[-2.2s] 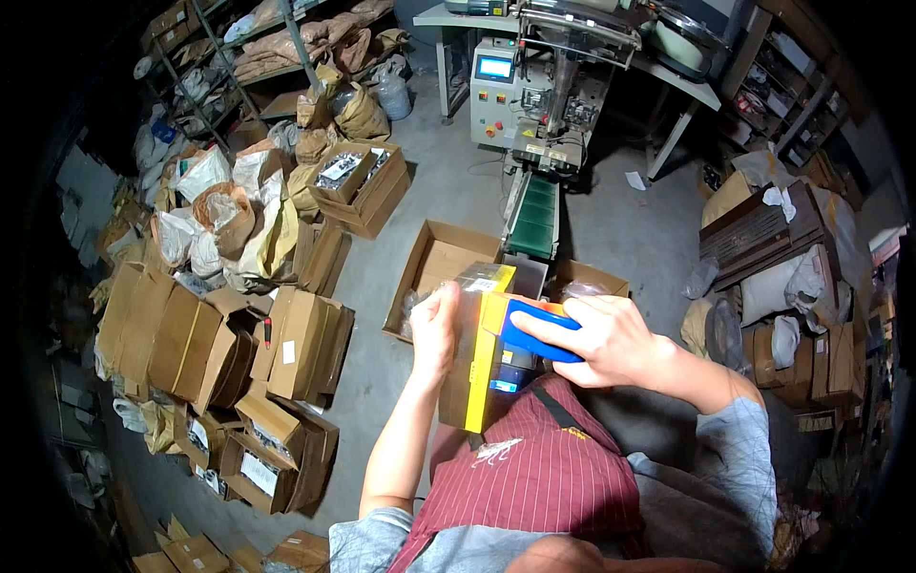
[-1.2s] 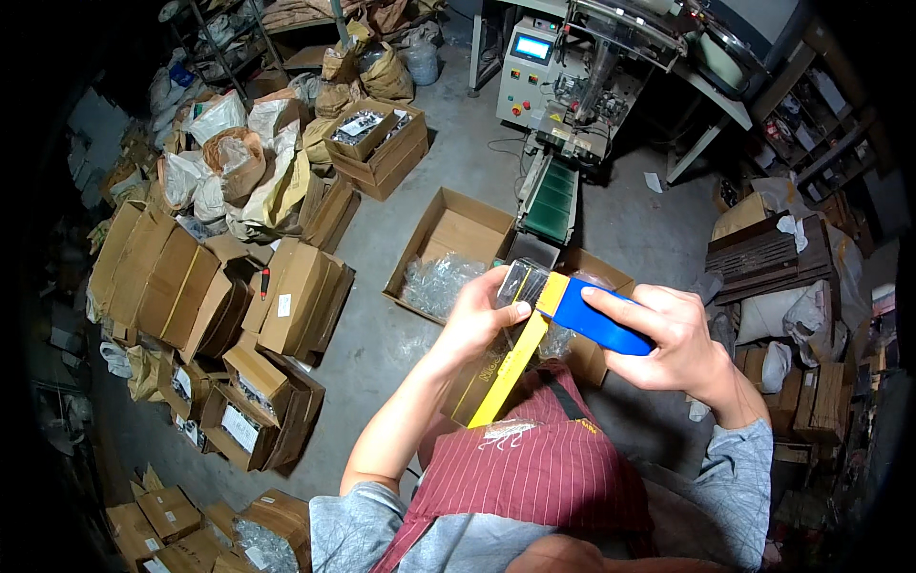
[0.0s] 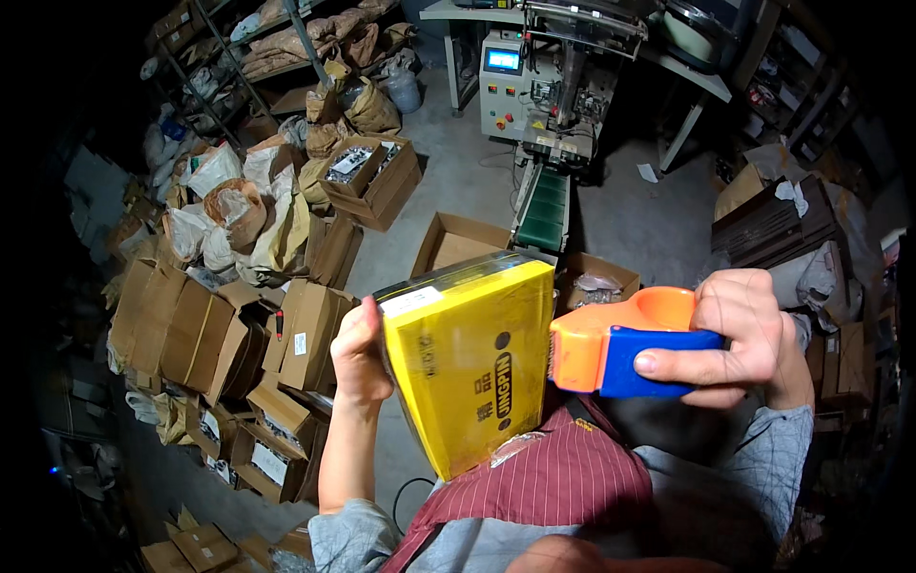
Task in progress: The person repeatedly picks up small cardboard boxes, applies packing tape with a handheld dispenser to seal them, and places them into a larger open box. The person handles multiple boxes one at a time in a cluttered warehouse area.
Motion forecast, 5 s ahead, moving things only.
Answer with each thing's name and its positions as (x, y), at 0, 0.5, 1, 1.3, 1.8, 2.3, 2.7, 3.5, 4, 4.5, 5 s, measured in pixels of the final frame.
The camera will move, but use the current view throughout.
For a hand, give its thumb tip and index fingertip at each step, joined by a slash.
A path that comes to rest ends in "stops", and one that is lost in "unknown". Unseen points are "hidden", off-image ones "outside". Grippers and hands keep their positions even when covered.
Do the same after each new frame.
small yellow and black cardboard box: (467, 361) (459, 365) (442, 365) (484, 378) (493, 403) (490, 434) (485, 427) (493, 338) (531, 396) (536, 412) (536, 410)
blue and orange tape dispenser: (630, 351) (597, 305) (564, 274) (533, 258) (563, 316) (580, 369) (570, 350) (550, 300) (558, 339) (550, 346) (561, 348)
left hand: (356, 297)/(406, 294) (355, 314)/(395, 309) (370, 285)/(414, 274) (508, 299)/(501, 281) (484, 326)/(504, 326) (534, 442)/(520, 378) (533, 412)/(539, 344) (520, 323)/(520, 293) (541, 364)/(536, 359) (531, 378)/(522, 380) (542, 382)/(530, 357)
right hand: (681, 387)/(640, 363) (643, 323)/(604, 311) (623, 283)/(577, 265) (564, 272)/(515, 229) (551, 319)/(552, 304) (577, 372)/(577, 340) (564, 355)/(571, 323) (537, 285)/(549, 277) (541, 341)/(551, 331) (552, 353)/(550, 341) (562, 363)/(564, 336)

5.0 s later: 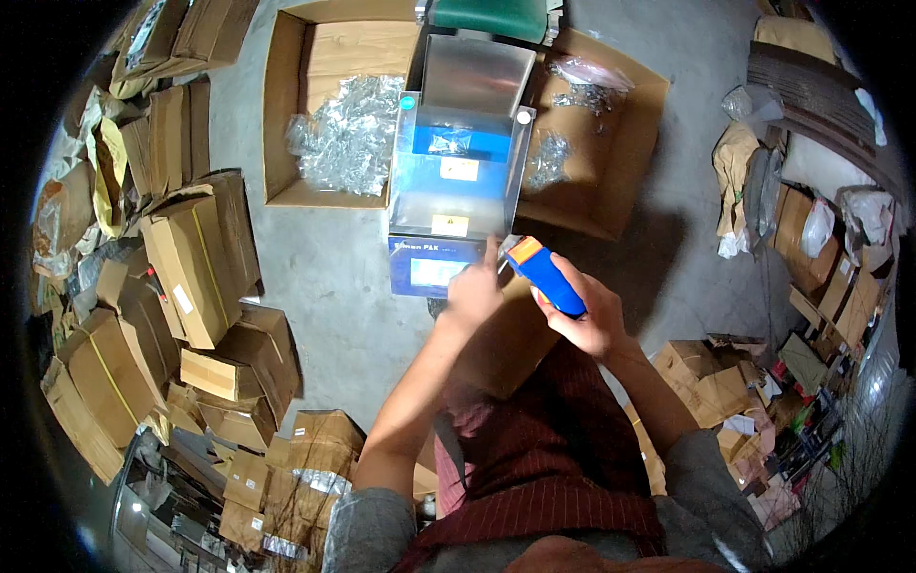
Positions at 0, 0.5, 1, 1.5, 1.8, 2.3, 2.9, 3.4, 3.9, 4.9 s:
small yellow and black cardboard box: (501, 337) (531, 319) (521, 317) (513, 298) (507, 285) (483, 270) (485, 268) (479, 274) (487, 269) (509, 256)
blue and orange tape dispenser: (545, 279) (517, 217) (568, 283) (558, 258) (535, 243) (535, 240) (520, 249) (535, 251) (524, 238) (520, 160)
left hand: (507, 283)/(485, 234) (533, 278)/(522, 259) (528, 281)/(525, 274) (515, 261)/(503, 248) (495, 242)/(482, 223) (498, 242)/(490, 222) (504, 222)/(517, 223) (498, 227)/(507, 240) (516, 231)/(503, 215) (527, 185)/(520, 185)
right hand: (546, 309)/(553, 256) (497, 219)/(503, 192) (564, 293)/(569, 258) (559, 266)/(567, 227) (539, 257)/(546, 214) (533, 245)/(547, 209) (513, 258)/(534, 219) (537, 263)/(558, 219) (518, 242)/(529, 207) (492, 140)/(524, 110)

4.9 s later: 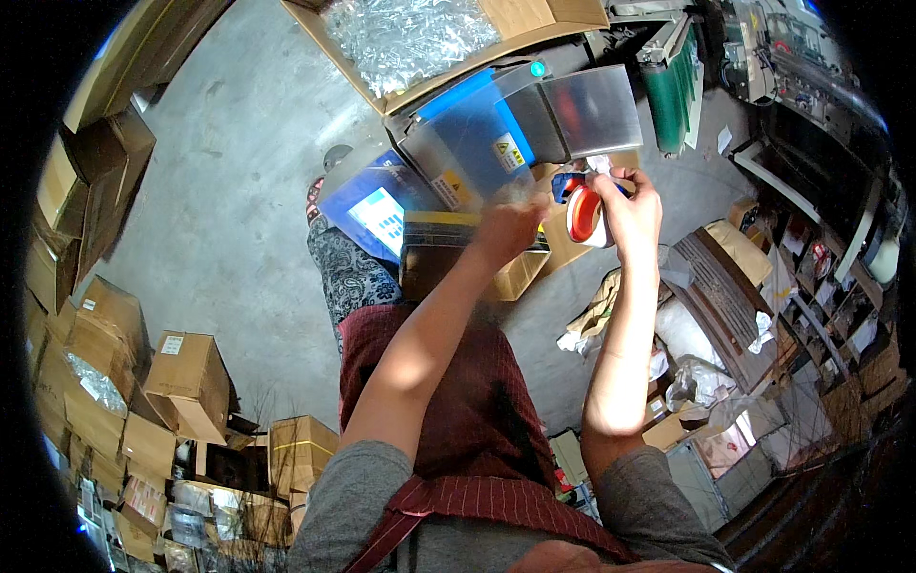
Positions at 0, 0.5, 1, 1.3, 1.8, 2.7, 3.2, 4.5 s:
small yellow and black cardboard box: (469, 255) (469, 256) (470, 255) (468, 257) (471, 252) (494, 278) (448, 338) (416, 415)
blue and orange tape dispenser: (584, 205) (592, 218) (595, 225) (591, 220) (590, 231) (610, 308) (530, 306) (511, 380)
left hand: (539, 215)/(533, 209) (531, 207)/(529, 200) (541, 213)/(535, 195) (542, 237)/(529, 207) (480, 247)/(481, 204) (499, 256)/(495, 208) (440, 288)/(484, 240) (462, 327)/(460, 323)
right hand: (595, 178)/(616, 177) (612, 192)/(620, 188) (614, 201)/(619, 199) (606, 198)/(619, 195) (596, 210)/(616, 201) (605, 335)/(633, 294) (529, 342)/(551, 292) (498, 416)/(529, 370)

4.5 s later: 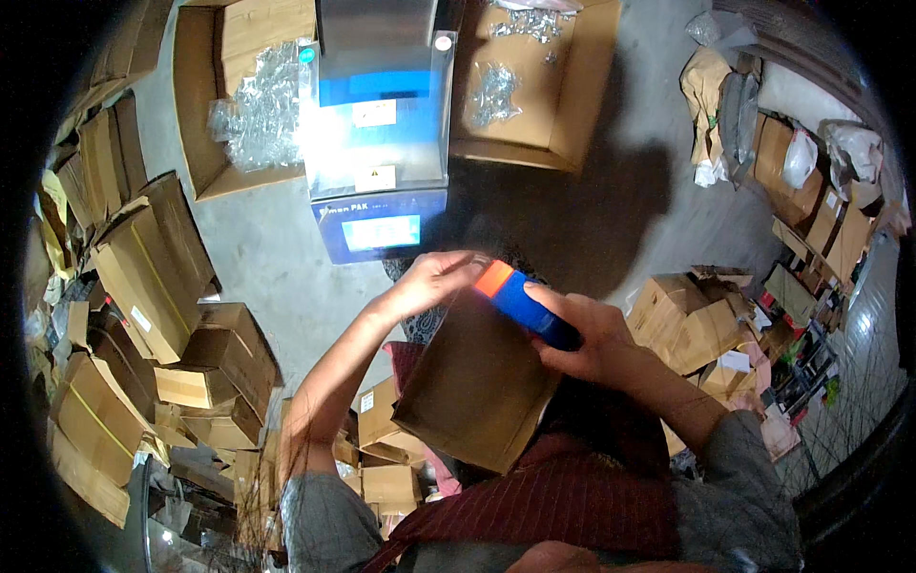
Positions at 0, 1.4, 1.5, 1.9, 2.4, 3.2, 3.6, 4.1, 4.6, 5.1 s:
small yellow and black cardboard box: (479, 375) (453, 417) (451, 414) (447, 414) (439, 414) (446, 408) (440, 416) (437, 425) (449, 424) (436, 427)
blue and orange tape dispenser: (524, 305) (496, 339) (496, 343) (497, 348) (508, 353) (463, 314) (463, 332) (473, 355) (477, 346) (446, 340)
left hand: (476, 271)/(485, 263) (444, 290)/(462, 286) (441, 289)/(460, 285) (442, 282)/(459, 273) (439, 284)/(456, 270) (444, 279)/(445, 270) (431, 295)/(435, 281) (434, 301)/(443, 293) (452, 303)/(457, 292) (413, 307)/(424, 291)
right hand: (540, 349)/(533, 284) (523, 407)/(498, 324) (522, 408)/(498, 323) (534, 423)/(507, 331) (549, 438)/(525, 338) (464, 348)/(457, 300) (476, 376)/(454, 309) (514, 405)/(463, 332) (494, 384)/(468, 327) (440, 360)/(447, 337)

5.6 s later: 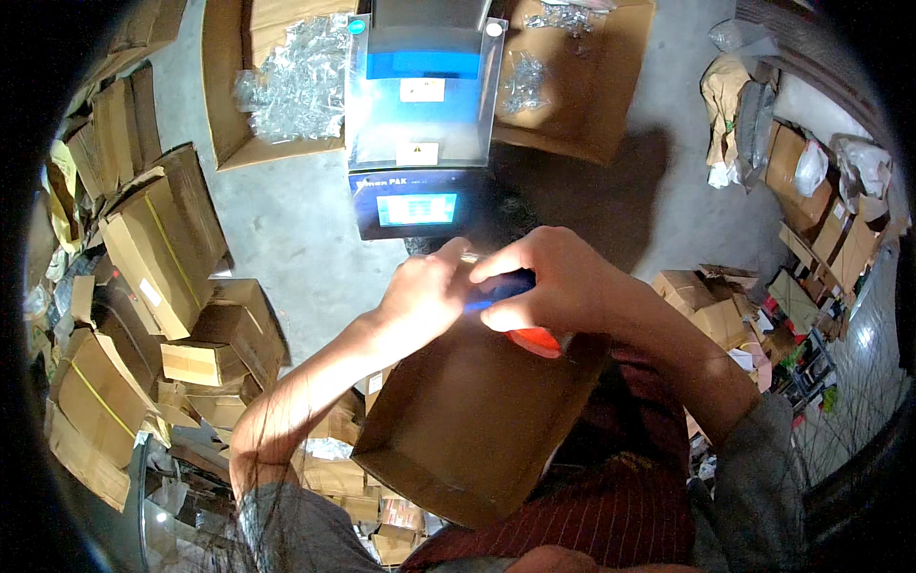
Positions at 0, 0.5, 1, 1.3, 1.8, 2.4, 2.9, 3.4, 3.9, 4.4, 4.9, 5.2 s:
small yellow and black cardboard box: (475, 401) (472, 336) (500, 343) (463, 315) (457, 345) (430, 376) (426, 277) (453, 148) (447, 129) (447, 127) (442, 138) (435, 139)
blue and orange tape dispenser: (512, 304) (465, 248) (488, 275) (448, 238) (463, 168) (432, 224) (540, 226) (564, 222) (533, 233) (533, 263) (562, 252) (587, 244)
left hand: (457, 272)/(468, 258) (426, 224)/(431, 211) (455, 245)/(450, 230) (415, 233)/(405, 218) (424, 253)/(421, 236) (415, 293)/(410, 281) (355, 239)/(358, 240) (388, 184)/(397, 176) (419, 191)/(431, 211) (446, 193)/(446, 177) (479, 125)/(483, 79) (440, 95)/(442, 85)
right hand: (501, 321)/(488, 289) (454, 249)/(443, 227) (478, 277)/(471, 254) (467, 255)/(461, 205) (471, 168)/(470, 169) (437, 227)/(439, 221) (551, 233)/(548, 233) (578, 230)/(577, 232) (557, 232)/(548, 229) (536, 267)/(545, 238) (581, 257)/(568, 240) (613, 247)/(588, 240)

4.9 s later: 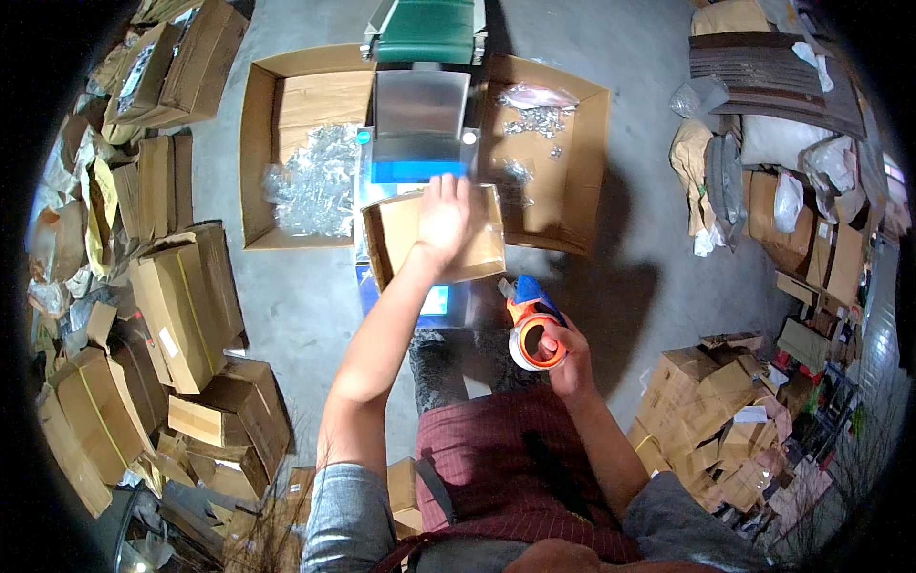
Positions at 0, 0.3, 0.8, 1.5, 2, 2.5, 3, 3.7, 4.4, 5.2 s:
small yellow and black cardboard box: (432, 236) (427, 239) (430, 244) (426, 240) (426, 240) (426, 240) (436, 244) (436, 244) (434, 246) (411, 248)
blue and orange tape dispenser: (535, 324) (556, 312) (558, 306) (525, 315) (504, 284) (545, 246) (516, 247) (514, 246) (516, 233) (515, 255)
left hand: (461, 222)/(461, 182) (429, 198)/(430, 190) (389, 216)/(376, 203) (472, 297)/(478, 305) (482, 275)/(483, 279) (464, 233)/(460, 236) (475, 233)/(476, 236) (479, 234)/(478, 230) (478, 242)/(466, 226) (474, 248)/(470, 219)
right hand: (552, 325)/(541, 314) (580, 311)/(557, 309) (583, 300)/(553, 299) (536, 334)/(527, 282) (528, 317)/(505, 269) (563, 271)/(540, 223) (522, 275)/(523, 215) (513, 274)/(528, 206) (515, 258)/(543, 178) (520, 288)/(517, 216)

